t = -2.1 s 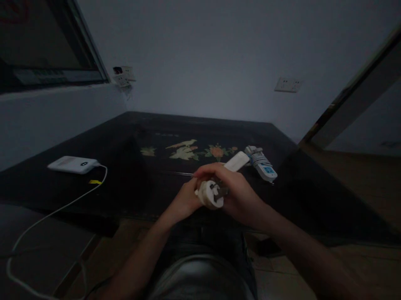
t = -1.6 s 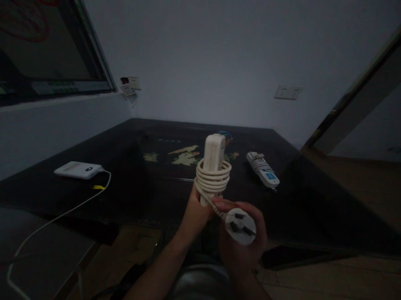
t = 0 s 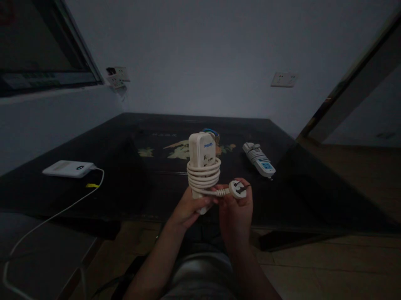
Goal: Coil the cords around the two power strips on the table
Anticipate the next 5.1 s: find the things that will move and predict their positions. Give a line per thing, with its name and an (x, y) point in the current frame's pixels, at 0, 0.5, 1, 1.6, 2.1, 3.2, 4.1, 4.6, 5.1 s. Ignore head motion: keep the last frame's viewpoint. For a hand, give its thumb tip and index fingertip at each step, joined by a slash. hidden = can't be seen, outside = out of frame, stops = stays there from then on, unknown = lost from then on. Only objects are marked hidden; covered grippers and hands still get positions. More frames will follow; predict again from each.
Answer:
cream Philips power strip: (203, 172) (207, 175) (190, 175) (188, 173) (191, 174) (197, 181) (199, 183) (204, 185) (211, 192)
left hand: (213, 200)/(213, 188) (200, 193)/(214, 182) (192, 195)/(206, 178) (192, 194)/(198, 173) unknown
right hand: (223, 192)/(236, 183) (231, 190)/(239, 188) (221, 182)/(224, 177) (217, 180)/(217, 177) (210, 183)/(211, 180) (214, 180)/(214, 174) (204, 195)/(210, 176) (207, 202)/(218, 180) (211, 221)/(230, 171)

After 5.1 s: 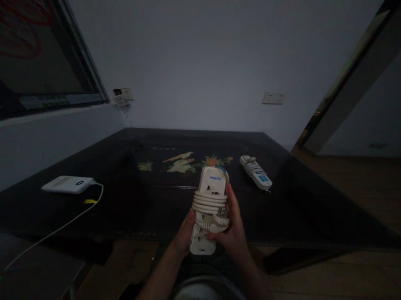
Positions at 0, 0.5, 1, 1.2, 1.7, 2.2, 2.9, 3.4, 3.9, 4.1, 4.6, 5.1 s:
cream Philips power strip: (209, 207) (211, 208) (209, 207) (208, 208) (210, 208) (209, 208) (198, 195) (198, 196) (230, 173) (241, 172) stops
left hand: (192, 209)/(213, 204) (195, 209)/(211, 200) (195, 208)/(208, 205) (193, 210)/(209, 207) (194, 210)/(211, 203) (193, 209)/(210, 200) (192, 202)/(197, 196) (191, 200)/(198, 198) (213, 198)/(212, 188) (214, 209)/(216, 200) (226, 210)/(229, 199) (246, 180)/(239, 166)
right hand: (209, 236)/(227, 185) (209, 237)/(228, 186) (208, 231)/(225, 188) (206, 237)/(226, 185) (208, 237)/(226, 185) (206, 234)/(226, 185) (196, 226)/(208, 195) (198, 230)/(206, 200) (231, 193)/(238, 178) (240, 187)/(247, 176) (239, 184)/(248, 177) (253, 182)/(257, 174)

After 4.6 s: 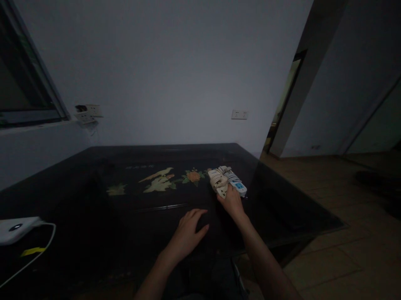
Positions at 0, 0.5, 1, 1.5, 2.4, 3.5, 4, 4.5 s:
left hand: (208, 224)/(210, 211) (224, 189)/(217, 177) (230, 195)/(222, 178) (232, 198)/(224, 178) (232, 198)/(224, 178) (198, 173)/(196, 165) (188, 179)/(191, 171) (189, 180)/(197, 187)
right hand: (219, 194)/(226, 186) (231, 190)/(234, 182) (236, 192)/(232, 179) (235, 194)/(233, 181) (236, 194)/(234, 182) (200, 177)/(197, 170) (172, 194)/(171, 181) (176, 187)/(172, 189)

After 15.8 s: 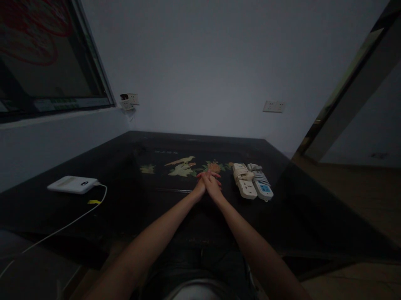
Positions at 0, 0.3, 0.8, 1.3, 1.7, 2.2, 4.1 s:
left hand: (211, 171)/(220, 175) (211, 170)/(219, 176) (211, 171)/(220, 176) (211, 170)/(220, 175) (212, 170)/(220, 176) (211, 170)/(220, 175) (209, 171)/(214, 169)
right hand: (203, 173)/(196, 177) (202, 173)/(196, 177) (203, 172)/(196, 177) (202, 173)/(196, 177) (202, 173)/(196, 178) (202, 173)/(196, 177) (202, 174)/(201, 169)

